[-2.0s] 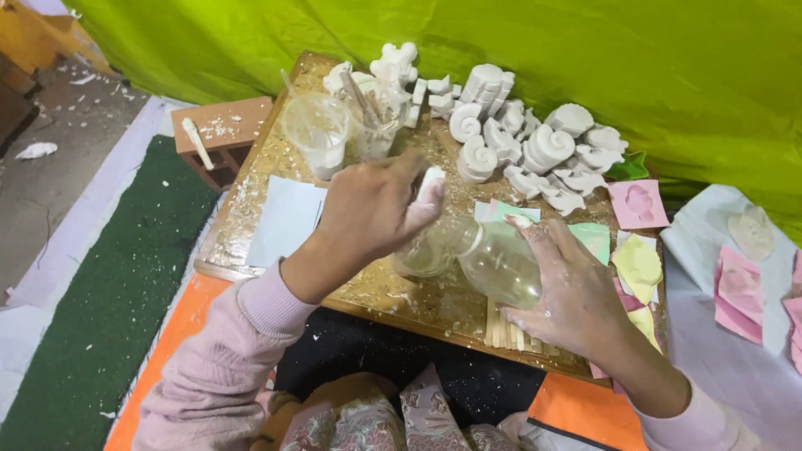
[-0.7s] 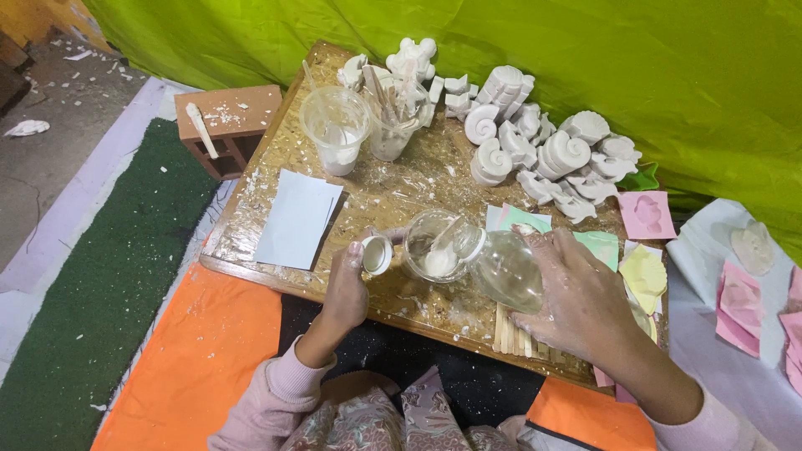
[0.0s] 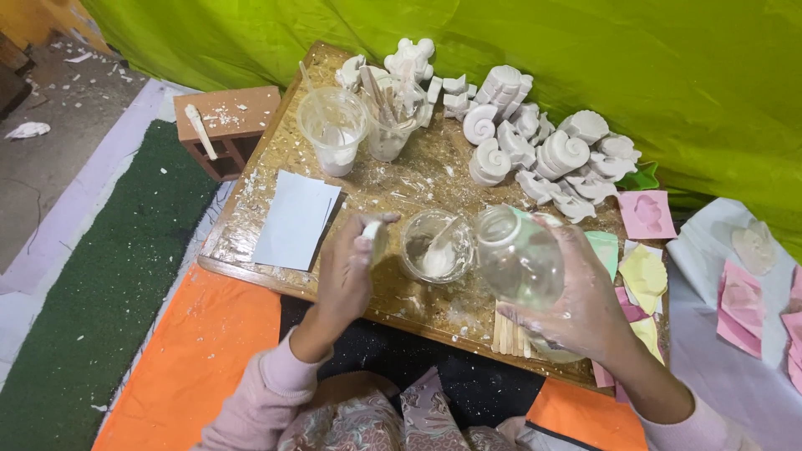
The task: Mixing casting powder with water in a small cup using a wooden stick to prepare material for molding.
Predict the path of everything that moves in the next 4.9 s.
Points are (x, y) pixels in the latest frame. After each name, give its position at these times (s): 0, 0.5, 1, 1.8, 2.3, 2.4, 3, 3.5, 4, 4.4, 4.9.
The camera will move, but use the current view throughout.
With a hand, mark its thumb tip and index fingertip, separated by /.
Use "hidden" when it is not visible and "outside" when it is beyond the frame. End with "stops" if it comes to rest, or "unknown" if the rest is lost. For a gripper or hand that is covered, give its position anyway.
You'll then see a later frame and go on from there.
clear plastic water bottle: (529, 276) (531, 185) (495, 103) (477, 96) (464, 104) (461, 105) (453, 108) stops
white bottle cap: (373, 237) (531, 108) (521, 29) hidden hidden hidden (479, 49) stops
small clear mixing cup: (437, 248) (437, 248) (437, 248) (437, 248) (437, 248) (437, 248) (437, 248) (438, 249) (438, 274) (428, 274) (435, 273)
wooden stirring stick: (445, 234) (445, 234) (445, 234) (445, 234) (445, 234) (445, 234) (440, 223) (447, 234) (449, 273) (432, 272) (448, 270)
left hand: (360, 230)/(395, 230) (527, 129)/(521, 82) (524, 49)/(531, 16) (503, 50)/(502, 23) (507, 47)/(520, 27) (499, 50)/(521, 28) (437, 275)/(399, 192) (438, 285)/(442, 231) (425, 280)/(428, 241) (426, 281)/(430, 242) (426, 288)/(429, 242)
right hand: (499, 299)/(534, 212) (483, 219)/(555, 119) (464, 118)/(521, 55) (452, 107)/(495, 50) (443, 122)/(490, 67) (438, 128)/(485, 68) (458, 223)/(462, 200) (468, 237)/(483, 239) (486, 280)/(487, 280) (452, 276)/(459, 276) (469, 276)/(474, 288)

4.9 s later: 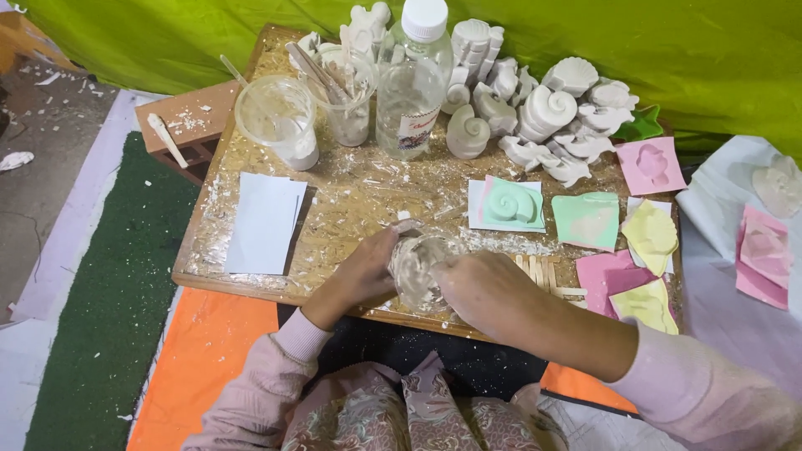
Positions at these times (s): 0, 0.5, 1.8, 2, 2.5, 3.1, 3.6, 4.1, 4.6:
wooden stirring stick: (436, 266) (422, 276) (439, 271) (434, 267) (425, 265) (417, 267) (432, 274) (436, 265) (431, 266)
left hand: (415, 288)/(412, 238) (417, 283)/(418, 243) (417, 280)/(416, 241) (413, 275)/(415, 240) (415, 280)/(420, 247) (414, 286)/(408, 256) (407, 285)/(405, 246) stops
right hand: (452, 277)/(460, 290) (427, 294)/(435, 299) (451, 273)/(438, 275) (468, 274)/(456, 276) (445, 264)/(438, 265) (433, 265)/(442, 275) (455, 263)/(453, 274) (454, 264)/(449, 267) (449, 266)/(447, 270)

